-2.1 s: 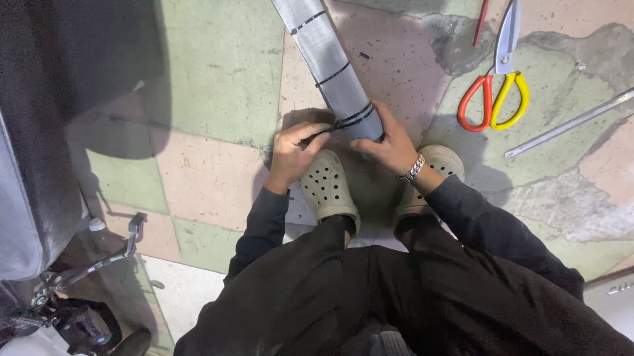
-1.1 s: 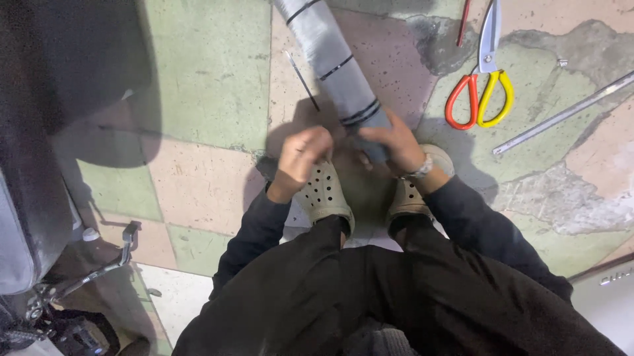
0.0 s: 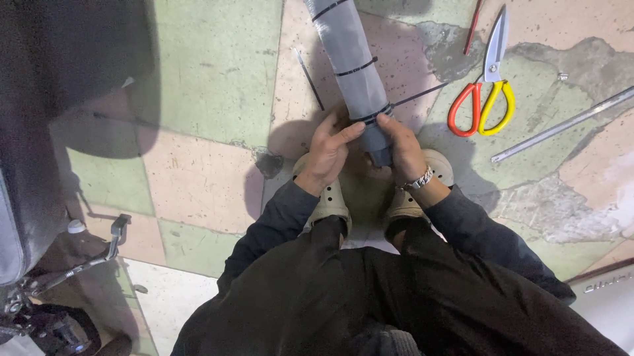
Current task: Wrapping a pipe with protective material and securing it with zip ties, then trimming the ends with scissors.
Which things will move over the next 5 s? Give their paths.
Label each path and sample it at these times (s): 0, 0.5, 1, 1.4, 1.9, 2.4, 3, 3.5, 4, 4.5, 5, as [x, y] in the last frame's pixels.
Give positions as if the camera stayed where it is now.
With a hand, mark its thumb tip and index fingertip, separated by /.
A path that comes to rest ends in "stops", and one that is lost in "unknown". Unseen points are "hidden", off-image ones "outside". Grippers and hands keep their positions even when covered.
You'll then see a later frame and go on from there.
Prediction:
grey pipe wrapped in mesh with black zip ties: [356, 71] [356, 70] [357, 68] [350, 44] [340, 31] [354, 19] [373, 21] [367, 26] [367, 44] [367, 43] [363, 41]
left hand: [365, 124]/[358, 99] [367, 126]/[358, 101] [366, 129]/[360, 99] [366, 128]/[365, 101] [357, 130]/[363, 105] [372, 133]/[363, 147] [394, 137]/[374, 152] [405, 140]/[404, 108] [399, 159]/[413, 90] [397, 142]/[402, 98] [393, 139]/[401, 96]
right hand: [377, 118]/[376, 138] [383, 113]/[371, 133] [392, 115]/[376, 122] [380, 125]/[382, 125] [384, 118]/[378, 136] [384, 136]/[425, 90] [400, 136]/[434, 93] [401, 141]/[445, 89] [390, 156]/[423, 86] [393, 150]/[423, 81] [390, 155]/[416, 92]

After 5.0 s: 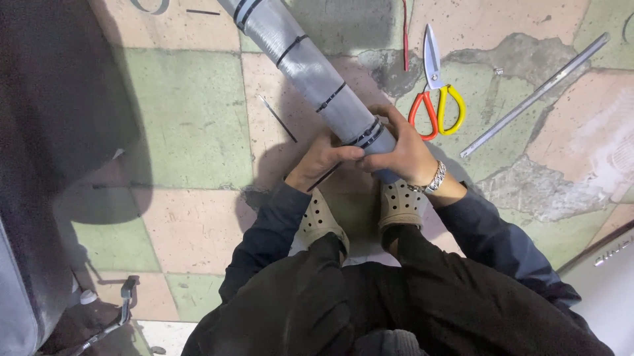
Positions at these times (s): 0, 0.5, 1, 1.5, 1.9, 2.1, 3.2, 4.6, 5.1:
grey pipe wrapped in mesh with black zip ties: [312, 77] [312, 76] [309, 78] [303, 81] [297, 87] [298, 87] [302, 60] [302, 67] [301, 61]
left hand: [360, 152]/[360, 114] [352, 168]/[353, 114] [350, 163]/[345, 109] [352, 174]/[346, 111] [358, 164]/[358, 114] [355, 160]/[354, 117] [348, 156]/[340, 147] [364, 146]/[363, 143] [367, 145]/[367, 141]
right hand: [358, 167]/[369, 109] [363, 162]/[364, 109] [368, 136]/[371, 116] [372, 139]/[362, 116] [373, 146]/[363, 121] [369, 144]/[360, 119] [359, 160]/[389, 110] [368, 147]/[385, 125] [372, 139]/[391, 122]

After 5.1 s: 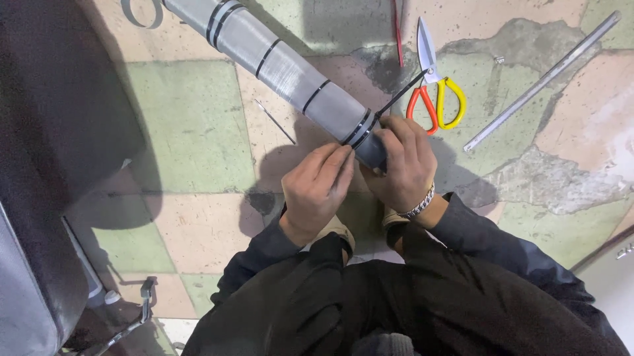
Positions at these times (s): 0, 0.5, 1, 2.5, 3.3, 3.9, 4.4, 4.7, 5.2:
grey pipe wrapped in mesh with black zip ties: [281, 69] [286, 75] [303, 78] [317, 94] [311, 92] [309, 86] [278, 51] [295, 68] [297, 66]
scissors with red and yellow handles: [432, 80] [432, 80] [432, 80] [428, 93] [421, 166] [414, 156] [411, 153] [411, 151] [434, 117]
left hand: [352, 150]/[350, 146] [333, 152]/[333, 147] [330, 154]/[329, 167] [350, 153]/[344, 121] [361, 144]/[352, 122] [361, 144]/[353, 123] [359, 138]/[348, 121] [360, 139]/[351, 120] [367, 150]/[365, 129]
right hand: [361, 141]/[376, 125] [360, 155]/[384, 118] [350, 150]/[360, 123] [394, 118]/[398, 136] [403, 175]/[416, 159] [395, 167]/[408, 151] [396, 170]/[410, 152] [403, 156]/[409, 150] [435, 143]/[448, 110]

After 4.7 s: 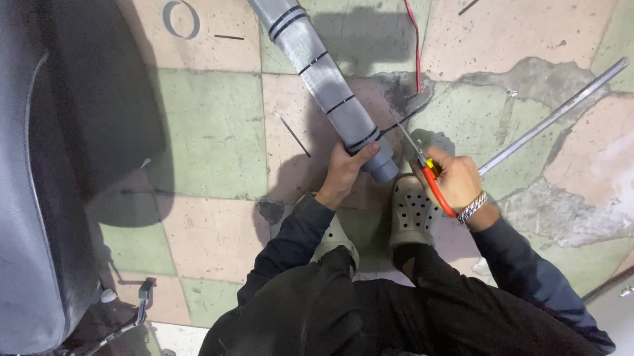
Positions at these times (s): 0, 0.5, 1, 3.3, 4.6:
grey pipe wrapped in mesh with black zip ties: [323, 79] [330, 76] [355, 85] [335, 92] [343, 90]
scissors with red and yellow handles: [426, 165] [450, 135] [464, 92] [464, 92] [428, 176]
left hand: [379, 150]/[371, 132] [389, 158]/[388, 139] [424, 191]/[450, 161] [421, 149]/[418, 158] [406, 163]/[398, 149]
right hand: [417, 170]/[423, 164] [448, 159]/[463, 129] [443, 217]/[501, 119] [500, 145]/[488, 115] [423, 191]/[427, 166]

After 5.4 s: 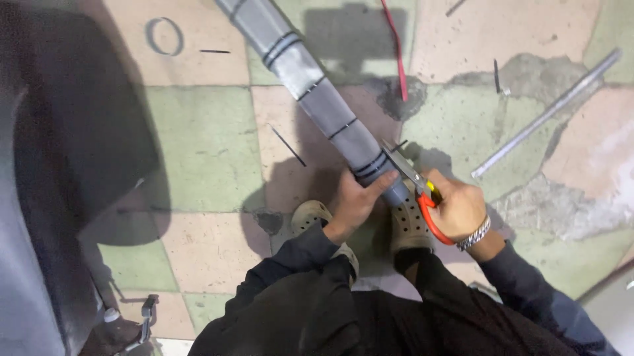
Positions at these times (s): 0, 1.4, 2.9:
grey pipe wrapped in mesh with black zip ties: [313, 91] [287, 59] outside
scissors with red and yellow handles: [422, 188] [442, 149] [442, 149]
left hand: [395, 179]/[385, 162] [328, 153]/[341, 138] [430, 163]/[416, 125]
right hand: [416, 202]/[419, 180] [369, 194]/[372, 175] [352, 191]/[370, 151]

